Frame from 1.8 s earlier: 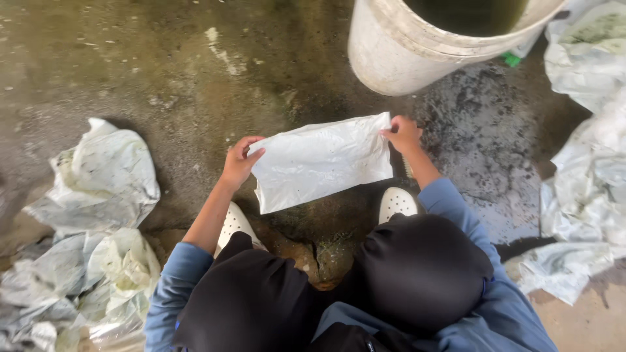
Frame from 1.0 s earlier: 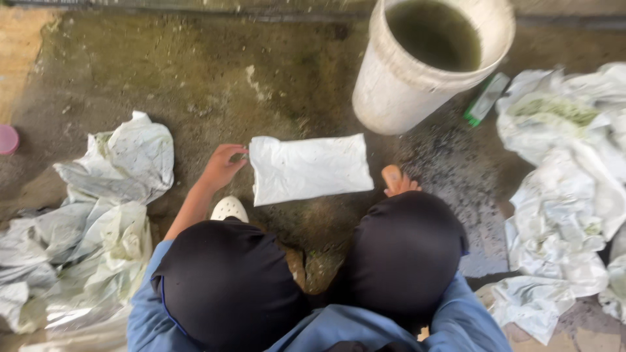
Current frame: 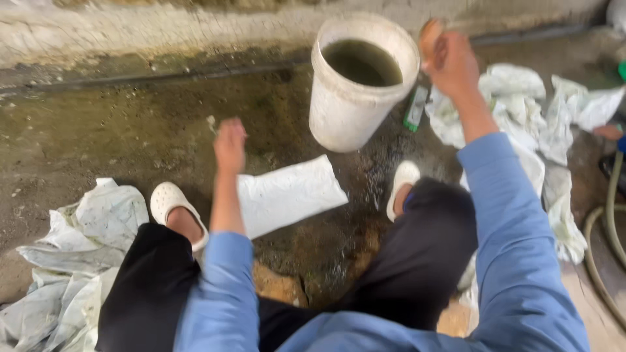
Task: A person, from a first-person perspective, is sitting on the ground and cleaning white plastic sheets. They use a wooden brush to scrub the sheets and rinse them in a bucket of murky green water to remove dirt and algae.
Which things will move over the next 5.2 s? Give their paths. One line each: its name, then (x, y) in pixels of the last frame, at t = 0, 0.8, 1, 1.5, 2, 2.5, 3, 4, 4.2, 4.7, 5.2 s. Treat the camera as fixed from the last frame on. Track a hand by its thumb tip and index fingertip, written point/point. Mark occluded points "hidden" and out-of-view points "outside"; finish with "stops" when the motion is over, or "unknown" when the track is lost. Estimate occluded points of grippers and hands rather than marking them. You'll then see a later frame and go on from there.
wooden scrub brush: (431, 44) (358, 73) (342, 40) (282, 121) (308, 175) (287, 176) (264, 187) (279, 207) (295, 194) (262, 209) (294, 171)
left hand: (238, 126)/(245, 127) (313, 216)/(308, 210) (299, 206)/(290, 201) (266, 209)/(251, 189) (255, 213)/(246, 198) (251, 208)/(246, 197) (243, 200)/(242, 197) (249, 201)/(246, 194) (247, 202)/(241, 193) (241, 197)/(235, 185) (235, 203)/(229, 192)
right hand: (423, 65)/(438, 47) (349, 81)/(364, 79) (345, 60)/(355, 43) (283, 147)/(283, 122) (307, 191)/(306, 178) (287, 192)/(285, 178) (264, 205)/(257, 193) (272, 226)/(267, 213) (295, 207)/(292, 201) (262, 228)/(252, 214) (292, 187)/(291, 168)

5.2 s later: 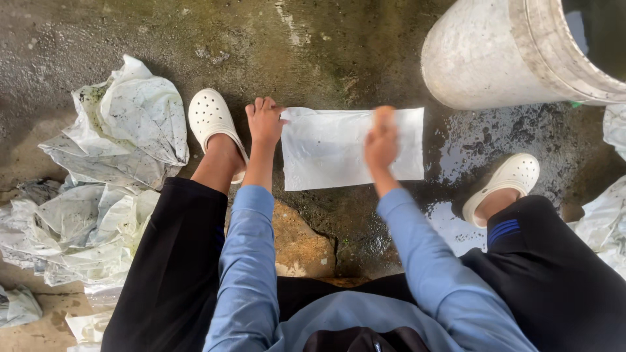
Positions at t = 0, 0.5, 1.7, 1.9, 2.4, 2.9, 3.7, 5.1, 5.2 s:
folded white plastic sheet: (352, 148) (351, 148) (356, 149) (358, 144) (363, 145) (372, 108) (359, 142) stops
wooden scrub brush: (383, 126) (411, 129) (330, 194) (404, 169) (484, 158) (502, 155) outside (401, 146) (437, 133)
left hand: (290, 126)/(286, 111) (290, 131)/(287, 123) (320, 144)/(333, 121) (340, 139)/(353, 110) (363, 125)/(362, 120) (378, 136)/(377, 130) (341, 177)/(339, 153) (342, 181)/(315, 153) (342, 181)/(313, 153)
right hand: (370, 130)/(378, 107) (398, 139)/(405, 118) (326, 205)/(319, 188) (396, 176)/(404, 162) (488, 156)/(500, 158) (498, 156)/(518, 158) (608, 20)/outside (392, 157)/(391, 143) (419, 145)/(427, 131)

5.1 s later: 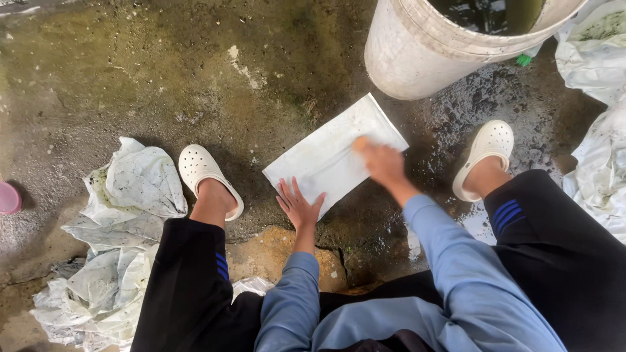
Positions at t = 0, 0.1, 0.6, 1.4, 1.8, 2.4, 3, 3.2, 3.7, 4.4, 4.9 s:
wooden scrub brush: (369, 151) (397, 130) (357, 135) (354, 119) (379, 125) (392, 131) (331, 169) (385, 123) (304, 203) (324, 217) (376, 149)
left hand: (328, 196)/(295, 178) (328, 196)/(295, 178) (328, 195)/(298, 178) (323, 196)/(306, 182) (309, 200)/(302, 186) (277, 188)/(261, 173) (267, 178)/(265, 174) (273, 177)/(264, 174) (270, 175)/(264, 174) (274, 177)/(267, 173) (302, 190)/(300, 177)
right hand: (364, 163)/(359, 151) (385, 145)/(387, 131) (348, 148)/(346, 131) (343, 135)/(348, 113) (371, 141)/(372, 129) (386, 149)/(385, 140) (330, 179)/(321, 169) (382, 132)/(383, 127) (305, 209)/(293, 208) (329, 224)/(322, 219) (371, 162)/(372, 157)

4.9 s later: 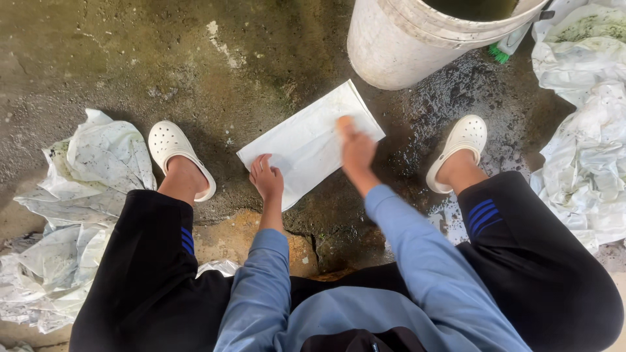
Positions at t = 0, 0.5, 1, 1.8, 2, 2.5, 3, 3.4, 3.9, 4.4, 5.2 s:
wooden scrub brush: (348, 133) (387, 133) (403, 134) (326, 165) (347, 158) (349, 156) (323, 163) (313, 151) (337, 135) (320, 141) (314, 150)
left hand: (272, 171)/(270, 157) (298, 176)/(285, 160) (314, 165)/(312, 167) (301, 144)/(300, 145) (300, 144)/(298, 145) (300, 145)/(297, 150) (291, 143)/(288, 149) (288, 139)/(281, 145) (280, 153)/(279, 145) (276, 149)/(264, 146) (264, 162)/(250, 158)
right hand: (343, 146)/(344, 140) (379, 143)/(385, 127) (409, 133)/(414, 129) (322, 177)/(322, 167) (342, 172)/(345, 163) (346, 167)/(349, 163) (321, 174)/(322, 163) (308, 163)/(310, 149) (328, 147)/(331, 139) (319, 154)/(319, 148) (309, 165)/(311, 154)

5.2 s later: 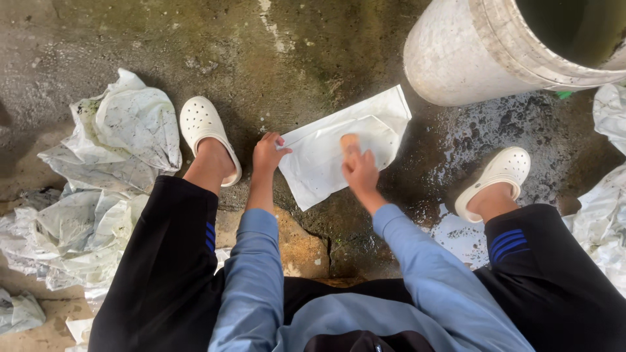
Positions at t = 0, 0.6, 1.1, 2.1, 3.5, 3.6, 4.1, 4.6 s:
folded white plastic sheet: (339, 146) (336, 147) (339, 144) (338, 139) (338, 133) (338, 131) (340, 139) (344, 140)
wooden scrub brush: (351, 152) (370, 136) (372, 157) (376, 162) (340, 116) (339, 127) (414, 120) (446, 173)
left hand: (296, 154)/(283, 149) (292, 156)/(286, 146) (299, 154)/(293, 152) (349, 143)/(350, 120) (324, 146)/(311, 127) (323, 149)/(308, 129) (345, 156)/(337, 150) (337, 140)/(328, 119)
right hand: (342, 166)/(347, 155) (357, 152)/(365, 134) (363, 167)/(367, 165) (371, 171)/(384, 152) (334, 128)/(348, 106) (331, 140)/(344, 115) (405, 128)/(431, 114) (455, 169)/(469, 175)

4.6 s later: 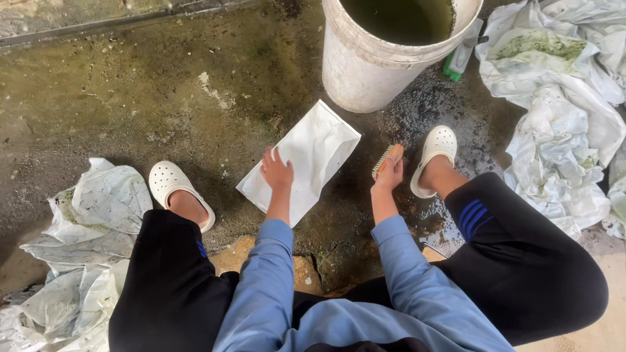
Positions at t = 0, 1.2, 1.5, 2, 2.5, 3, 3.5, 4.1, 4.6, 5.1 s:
wooden scrub brush: (387, 162) (387, 165) (382, 162) (474, 62) (399, 12) (395, 3) outside (319, 195) (324, 161) (318, 161)
left hand: (293, 165)/(280, 150) (309, 187)/(312, 185) (322, 204)/(317, 199) (325, 203)/(311, 189) (327, 202)/(315, 189) (326, 204)/(309, 186) (318, 189)/(318, 189) (284, 169)/(282, 172) stops
right hand: (391, 156)/(407, 158) (395, 156)/(404, 161) (387, 157)/(396, 160) (473, 68)/(495, 57) (391, 32)/(397, 11) (383, 20)/outside (414, 15)/outside (318, 205)/(312, 188) (319, 172)/(324, 165) (313, 173)/(318, 167)

